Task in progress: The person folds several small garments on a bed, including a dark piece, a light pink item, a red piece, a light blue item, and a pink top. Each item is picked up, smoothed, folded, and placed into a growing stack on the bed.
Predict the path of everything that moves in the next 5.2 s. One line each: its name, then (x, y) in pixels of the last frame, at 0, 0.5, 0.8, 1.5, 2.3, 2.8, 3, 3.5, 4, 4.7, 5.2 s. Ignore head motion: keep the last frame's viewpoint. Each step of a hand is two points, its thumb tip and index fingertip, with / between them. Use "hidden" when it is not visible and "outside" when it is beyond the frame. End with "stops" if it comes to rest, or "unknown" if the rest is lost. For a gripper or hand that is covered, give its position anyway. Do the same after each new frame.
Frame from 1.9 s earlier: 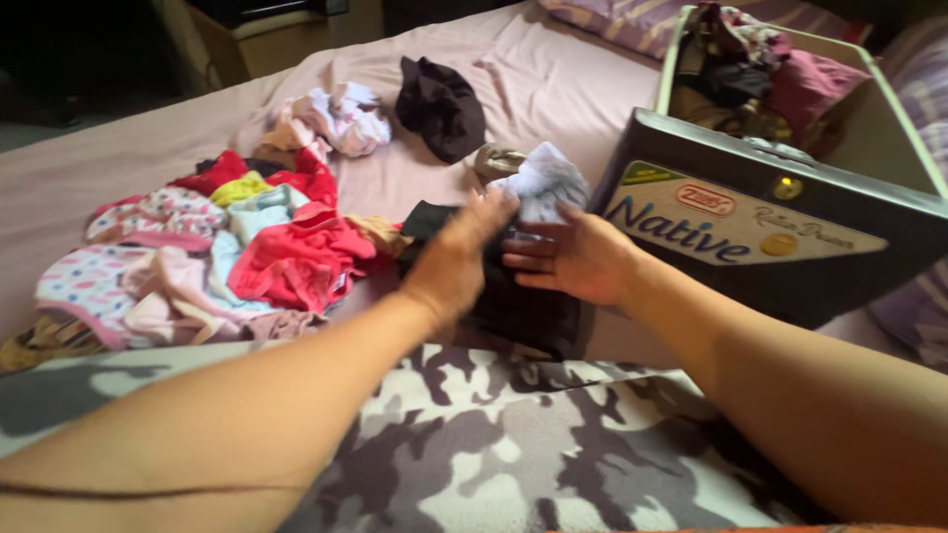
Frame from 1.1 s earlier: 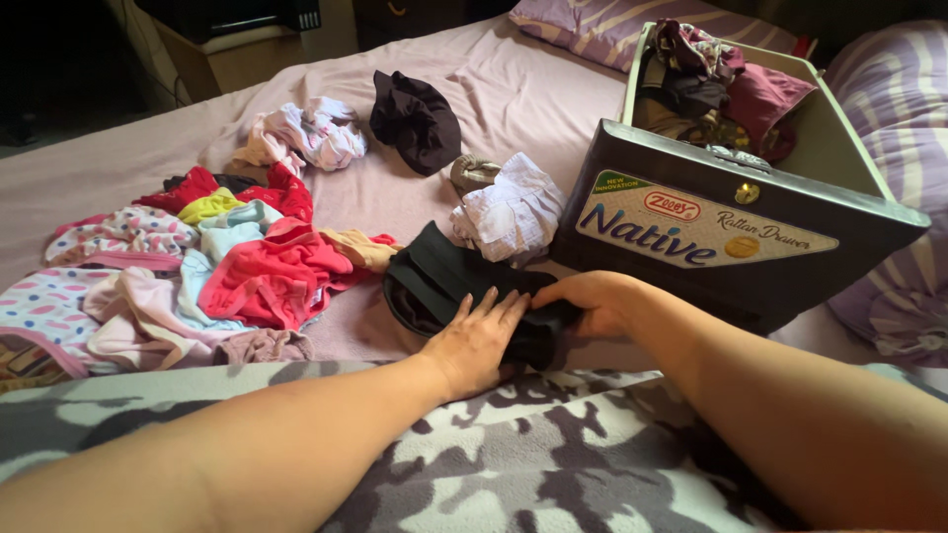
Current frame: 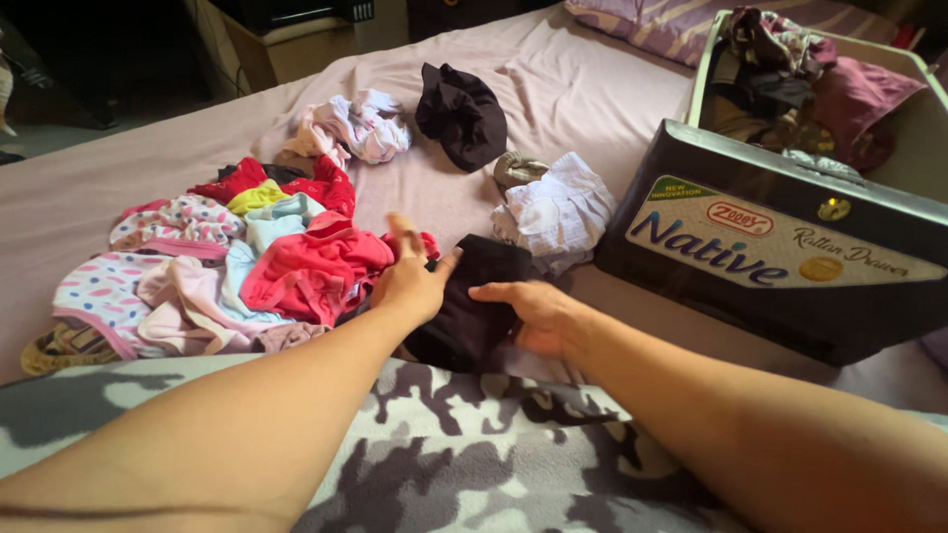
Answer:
black garment: (474, 303) (555, 140) (598, 133) (505, 171) (480, 207) (480, 207) (480, 207) (480, 207) (539, 189) (548, 122) (574, 218)
mauve pink underwear: (290, 336) (290, 336) (290, 336) (290, 336) (290, 336) (290, 336) (355, 310) (416, 255) (423, 268) (434, 261) (441, 256)
tan garment: (397, 250) (397, 250) (397, 250) (445, 239) (201, 157) (170, 175) stops
bunch of colorful underwear: (222, 259) (222, 259) (222, 259) (222, 259) (222, 259) (217, 268) (252, 224) (292, 200) (282, 174) stops
white lavender folded garment: (557, 212) (557, 212) (557, 212) (557, 212) (557, 212) (557, 212) (557, 212) (557, 212) (503, 228) (550, 214) (553, 228)
rolled olive-beige garment: (517, 172) (517, 172) (517, 172) (517, 172) (517, 172) (517, 172) (517, 172) (517, 172) (495, 168) (491, 140) (496, 158)
left hand: (459, 252)/(401, 226) (519, 122)/(488, 137) (523, 162)/(503, 165) (450, 224)/(450, 208) (176, 140)/(157, 136) (188, 236)/(188, 245) (261, 247)/(268, 262) (283, 219)/(251, 238) (431, 252)/(417, 244) (520, 174)/(540, 189) (490, 205)/(498, 218)
right hand: (477, 291)/(465, 294) (571, 148)/(545, 161) (535, 179)/(549, 144) (487, 209)/(532, 166) (433, 205)/(444, 158) (282, 326)/(346, 224) (329, 258)/(339, 191) (532, 196)/(527, 237) (566, 178)/(550, 190) (524, 176)/(536, 146) (511, 178)/(528, 135)

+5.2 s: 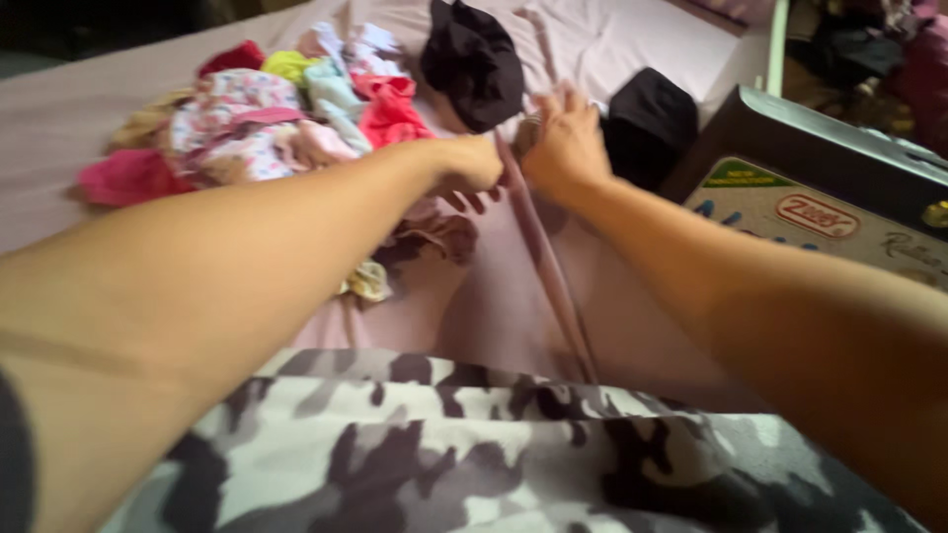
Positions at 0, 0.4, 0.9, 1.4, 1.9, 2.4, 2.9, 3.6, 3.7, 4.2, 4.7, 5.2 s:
mauve pink underwear: (438, 234) (491, 236) (451, 194) (513, 189) (468, 236) (438, 313) (447, 313) (493, 241) (491, 246) (496, 267) (487, 229) (482, 277)
bunch of colorful underwear: (274, 126) (316, 140) (240, 154) (134, 198) (134, 198) (151, 172) outside outside stops
white lavender folded garment: (575, 224) (588, 263) stops
rolled olive-beige garment: (510, 145) (517, 189) stops
left hand: (494, 178)/(503, 193) (352, 266)/(405, 200) (197, 182)/(191, 138) (502, 236)/(497, 222) (358, 201)/(364, 196) (301, 274)/(316, 215) (342, 280)/(350, 227) (351, 200)/(374, 185) (303, 186)/(331, 162) (307, 233)/(350, 189) (291, 179)/(320, 180) (272, 266)/(246, 245)
right hand: (519, 148)/(541, 98) (506, 231)/(503, 224) (607, 174)/(590, 176) (571, 145)/(543, 145) (756, 96)/(736, 91) (577, 354)/(524, 302) (563, 283)/(569, 259) (708, 159)/(690, 161) (733, 183)/(719, 177) (682, 217)/(666, 194) (715, 204)/(695, 202) (679, 289)/(690, 273)

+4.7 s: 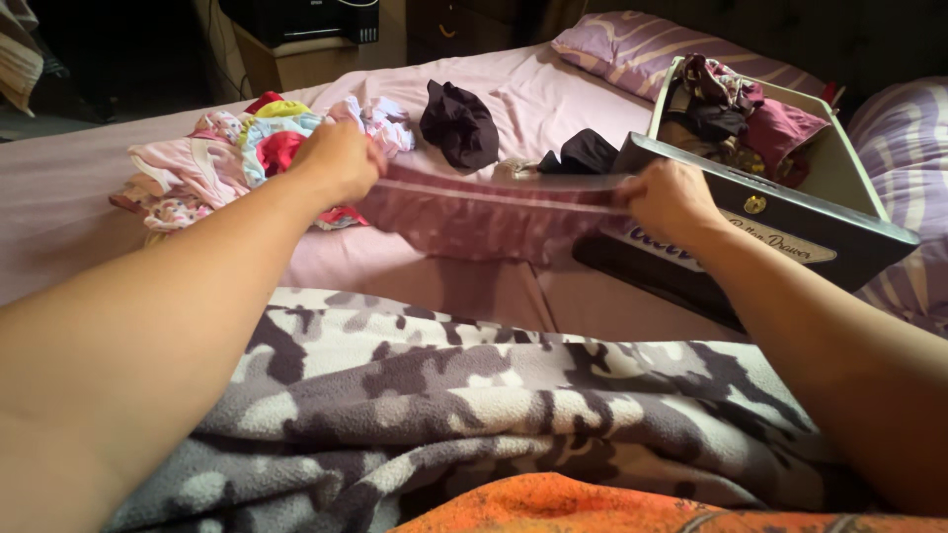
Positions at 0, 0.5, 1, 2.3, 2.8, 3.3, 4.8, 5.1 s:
mauve pink underwear: (489, 215) (486, 246) (493, 101) (471, 250) (459, 257) (476, 278) (499, 284) (482, 281)
left hand: (364, 166)/(381, 169) (350, 219)/(330, 207) (341, 108)/(344, 104) (381, 283)/(410, 246) (350, 242)/(356, 249) (358, 249)/(358, 256) (475, 313)/(469, 315) (407, 260)/(373, 273)
right hand: (638, 190)/(627, 191) (616, 240)/(625, 235) (679, 143)/(683, 115) (559, 302)/(537, 265) (583, 273)/(563, 273) (595, 255)/(592, 261) (601, 271)/(596, 277) (584, 240)/(582, 247)

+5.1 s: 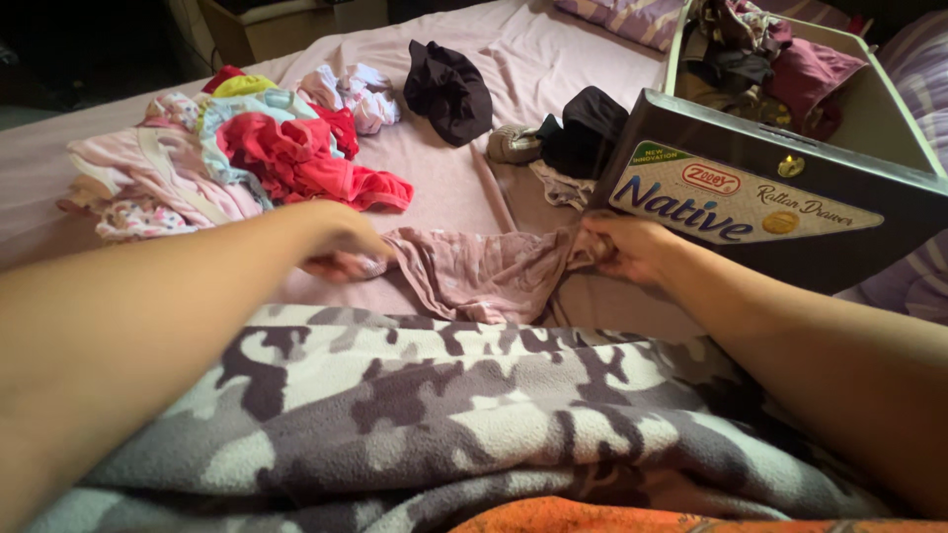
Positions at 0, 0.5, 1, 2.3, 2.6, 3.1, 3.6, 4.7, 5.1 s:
mauve pink underwear: (481, 271) (465, 274) (481, 285) (490, 272) (484, 267) (475, 258) (472, 247) (457, 233) (460, 231)
left hand: (400, 253)/(364, 267) (394, 238)/(394, 238) (481, 227)/(482, 228) (464, 238)/(465, 226) (461, 239)/(437, 233) (442, 226)/(436, 207) (444, 247)/(459, 235) (448, 259)/(451, 254) (451, 250)/(440, 236)
right hand: (589, 222)/(588, 230) (470, 239)/(472, 246) (501, 218)/(473, 249) (511, 236)/(529, 243) (498, 235)/(502, 230) (489, 217)/(499, 208) (522, 291)/(472, 266) (472, 257)/(484, 246) (464, 287)/(471, 264)

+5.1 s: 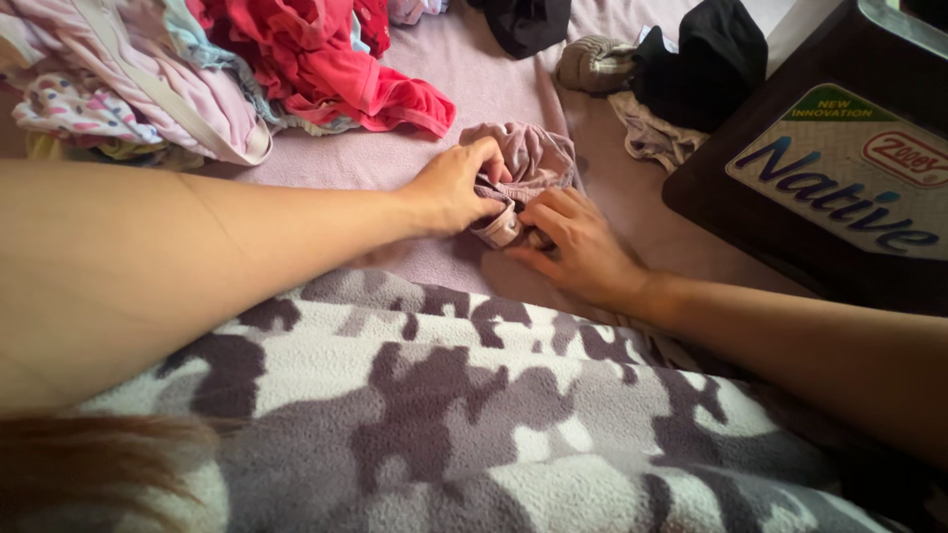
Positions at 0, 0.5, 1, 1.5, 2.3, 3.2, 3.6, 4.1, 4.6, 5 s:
mauve pink underwear: (518, 181) (513, 169) (521, 168) (514, 164) (514, 167) (505, 178) (537, 171) (526, 166) (549, 133) (552, 153)
left hand: (503, 204)/(490, 183) (515, 200)/(508, 199) (513, 193)/(506, 173) (509, 181)/(505, 174) (503, 194)/(507, 163) (506, 153)/(499, 145) (500, 184)/(499, 167) (519, 169)/(487, 155) (534, 102)/(555, 111) (544, 118)/(582, 145)
right hand: (515, 255)/(528, 226) (522, 186)/(525, 191) (522, 210)/(523, 198) (523, 185)/(538, 164) (527, 180)/(528, 162) (519, 180)/(520, 157) (525, 176)/(574, 178) (543, 165)/(533, 169) (580, 110)/(545, 113) (595, 101)/(550, 115)

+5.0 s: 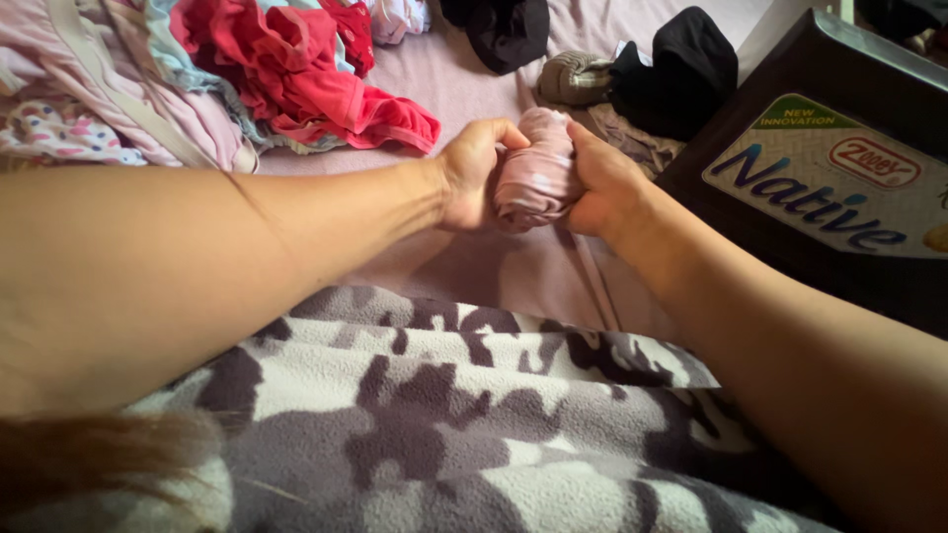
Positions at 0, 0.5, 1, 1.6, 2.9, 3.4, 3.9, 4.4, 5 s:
mauve pink underwear: (536, 170) (539, 187) (554, 162) (539, 147) (542, 156) (540, 171) (553, 166) (558, 167) (558, 174)
left hand: (528, 139)/(564, 163) (553, 152)/(564, 158) (554, 102)/(561, 124) (537, 84)/(525, 141) (543, 140)/(536, 136) (542, 148)/(533, 147) (548, 157)/(546, 143) (550, 170)/(545, 159) (547, 170)/(546, 159)
right hand: (575, 121)/(533, 135) (561, 101)/(539, 153) (585, 102)/(573, 129) (588, 106)/(558, 146) (556, 147)/(541, 154) (549, 172)/(545, 168) (553, 187)/(552, 183) (556, 190)/(561, 181) (556, 192)/(562, 191)

